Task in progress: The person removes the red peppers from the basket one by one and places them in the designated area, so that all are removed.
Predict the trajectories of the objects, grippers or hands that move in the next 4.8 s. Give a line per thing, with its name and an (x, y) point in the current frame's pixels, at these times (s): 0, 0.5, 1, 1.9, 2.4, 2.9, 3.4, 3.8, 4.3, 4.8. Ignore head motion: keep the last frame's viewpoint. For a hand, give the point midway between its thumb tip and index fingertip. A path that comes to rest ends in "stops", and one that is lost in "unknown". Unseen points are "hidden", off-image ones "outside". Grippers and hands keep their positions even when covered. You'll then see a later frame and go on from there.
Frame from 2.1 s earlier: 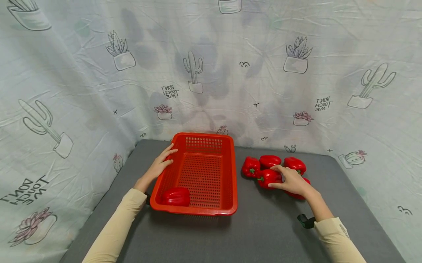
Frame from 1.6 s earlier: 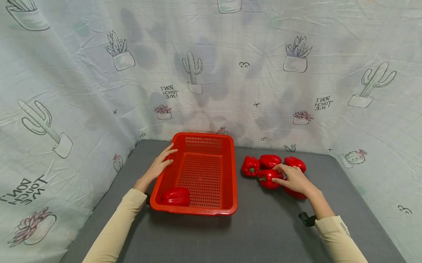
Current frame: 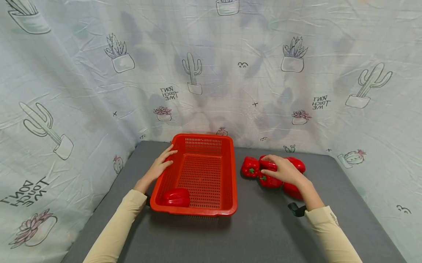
right hand: (261, 167) (250, 162) (236, 158) (209, 159) (197, 161) (188, 162) (180, 170) (177, 178) (173, 188) (172, 195)

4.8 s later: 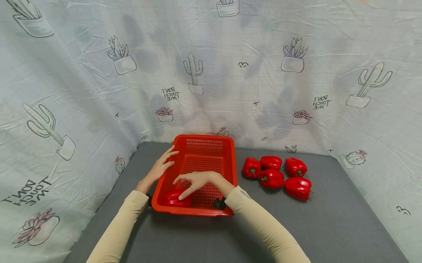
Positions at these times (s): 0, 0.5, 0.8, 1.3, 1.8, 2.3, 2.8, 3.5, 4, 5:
red bell pepper: (178, 199) (178, 199) (178, 199) (178, 198) (179, 195) (182, 189) (188, 181) (202, 173) (213, 169) (238, 161)
right hand: (176, 192) (174, 195) (174, 197) (175, 199) (176, 196) (179, 189) (185, 182) (199, 174) (210, 171) (236, 162)

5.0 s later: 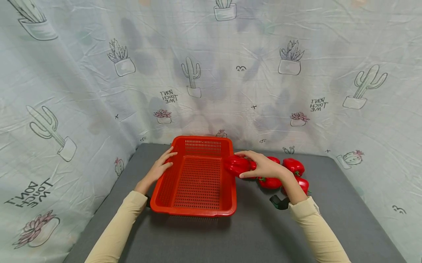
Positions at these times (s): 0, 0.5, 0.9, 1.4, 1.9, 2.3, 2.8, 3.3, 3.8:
red bell pepper: (238, 165) (250, 169) (252, 175) (251, 181) (249, 185) stops
right hand: (236, 166) (248, 170) (250, 177) (249, 183) (246, 186) (246, 187) (246, 186) (247, 185) (248, 183)

